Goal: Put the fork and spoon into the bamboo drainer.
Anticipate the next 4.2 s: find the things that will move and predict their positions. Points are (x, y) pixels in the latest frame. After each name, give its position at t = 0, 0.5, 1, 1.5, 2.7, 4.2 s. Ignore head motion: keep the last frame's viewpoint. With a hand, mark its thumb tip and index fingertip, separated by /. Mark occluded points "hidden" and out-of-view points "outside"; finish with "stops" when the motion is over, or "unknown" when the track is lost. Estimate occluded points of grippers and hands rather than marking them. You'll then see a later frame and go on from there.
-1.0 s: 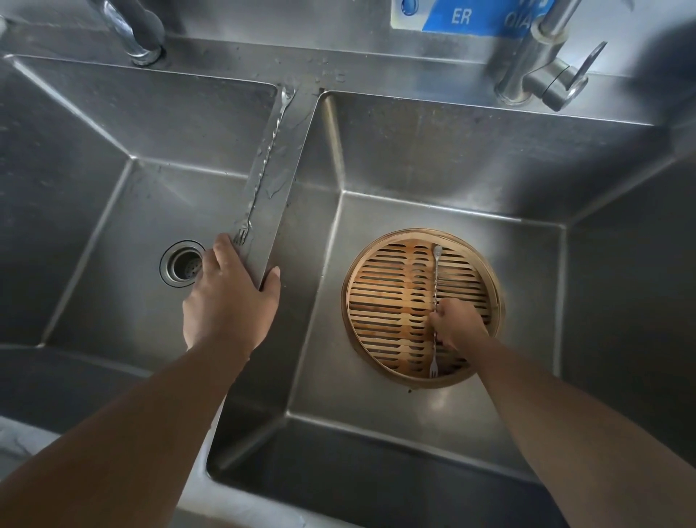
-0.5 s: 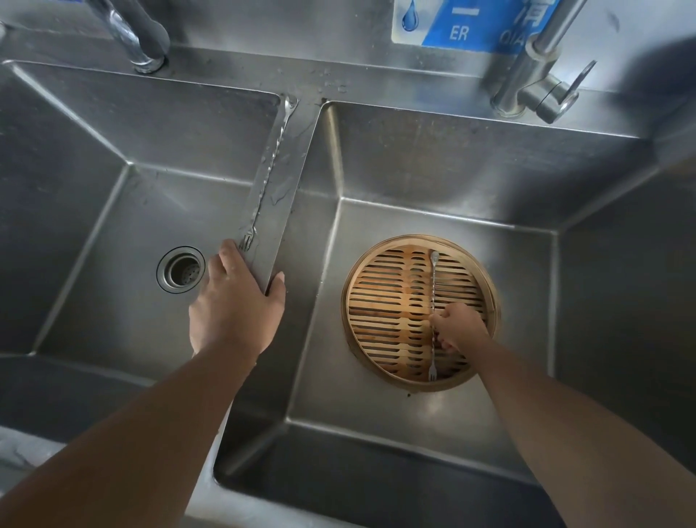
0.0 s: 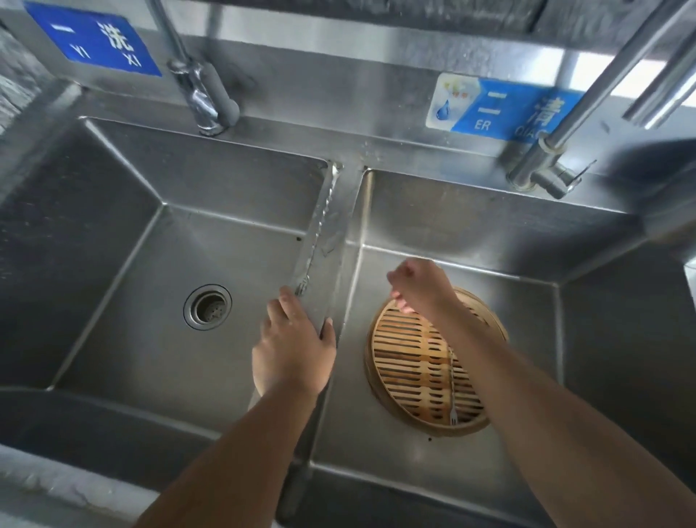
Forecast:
twisted metal bar spoon with fork end: (319, 230) (321, 227) (331, 231) (411, 276) (412, 354) (413, 353)
left hand: (329, 320)/(284, 292) (331, 331)/(285, 299) (332, 338)/(287, 303) (327, 327)/(281, 296) (327, 317)/(286, 294) (330, 316)/(290, 293)
right hand: (391, 275)/(393, 284) (320, 223)/(335, 226) (342, 234)/(338, 235) (419, 276)/(414, 290) (414, 351)/(416, 358) (412, 350)/(414, 359)

